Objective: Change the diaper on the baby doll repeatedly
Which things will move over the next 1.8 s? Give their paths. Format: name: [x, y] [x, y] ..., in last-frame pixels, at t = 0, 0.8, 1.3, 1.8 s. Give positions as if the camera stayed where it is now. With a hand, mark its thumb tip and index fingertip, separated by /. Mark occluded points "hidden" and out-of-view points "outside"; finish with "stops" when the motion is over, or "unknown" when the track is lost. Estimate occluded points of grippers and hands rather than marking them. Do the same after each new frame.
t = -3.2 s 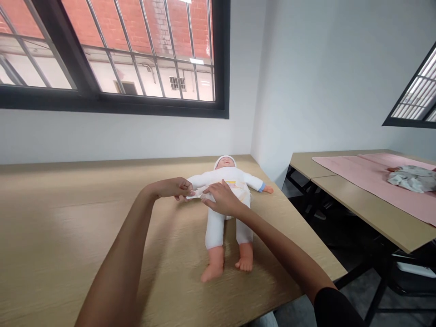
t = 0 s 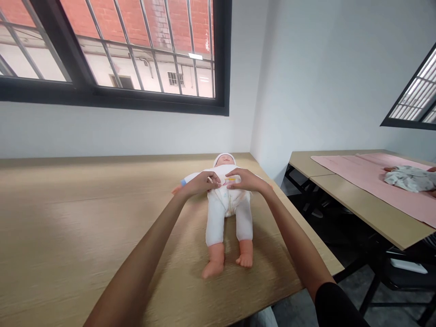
right hand: [227, 187]/[225, 178] [238, 182]/[235, 180] [237, 183]/[234, 180] [236, 183]/[235, 183]

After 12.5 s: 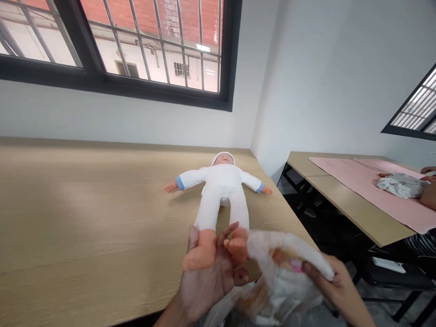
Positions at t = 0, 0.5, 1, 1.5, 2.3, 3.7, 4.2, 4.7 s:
baby doll in white outfit: [223, 193] [224, 172] [216, 162] [207, 159] hidden [225, 190] stops
white diaper with orange waistband: [279, 277] [341, 203] [263, 226] [232, 223] [226, 212] hidden [228, 224] [228, 224]
left hand: [201, 226]/[237, 226] [210, 161]/[245, 165] [205, 138]/[242, 149] [194, 136]/[232, 144] unknown
right hand: [301, 270]/[301, 277] [376, 178]/[389, 176] [277, 277]/[247, 243] [242, 263]/[216, 241] [215, 269]/[209, 247] unknown

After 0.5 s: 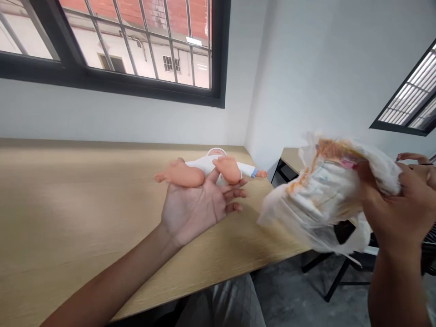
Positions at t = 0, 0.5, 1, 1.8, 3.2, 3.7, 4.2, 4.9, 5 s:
baby doll in white outfit: [214, 170] [206, 159] [197, 157] hidden [216, 187] [220, 190] stops
white diaper with orange waistband: [327, 195] [257, 221] [226, 220] [220, 209] hidden [217, 220] stops
left hand: [198, 159]/[234, 162] [192, 135]/[231, 147] [181, 134]/[221, 142] unknown
right hand: [357, 170]/[369, 169] [270, 269]/[241, 239] [236, 258]/[210, 238] [210, 265]/[203, 244] unknown

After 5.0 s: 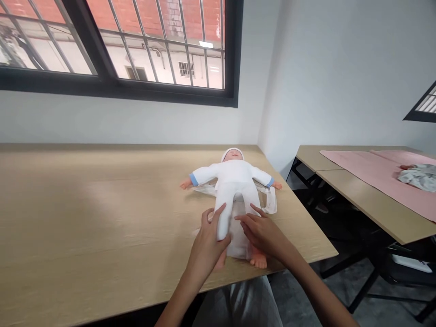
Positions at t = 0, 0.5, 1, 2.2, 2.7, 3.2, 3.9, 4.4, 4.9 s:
white diaper with orange waistband: [237, 223] [237, 223] [237, 223] [245, 183] [242, 182] [243, 182] [239, 184] stops
left hand: [225, 233]/[225, 205] [218, 231]/[217, 203] [215, 232]/[219, 209] [229, 198]/[225, 190] unknown
right hand: [247, 227]/[237, 224] [270, 224]/[255, 221] [262, 226]/[250, 220] unknown

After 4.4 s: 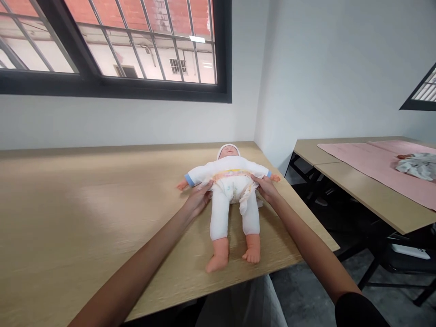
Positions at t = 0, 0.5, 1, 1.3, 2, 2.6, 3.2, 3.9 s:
white diaper with orange waistband: [232, 185] [230, 185] [233, 185] [233, 185] [233, 185] [231, 185] [223, 184] [224, 183]
right hand: [250, 175]/[250, 172] [250, 176]/[251, 173] [249, 177]/[250, 175] [249, 178]/[249, 176] [252, 180]/[255, 178] [259, 177]/[261, 174] [255, 194]/[258, 196] [259, 182]/[259, 177]

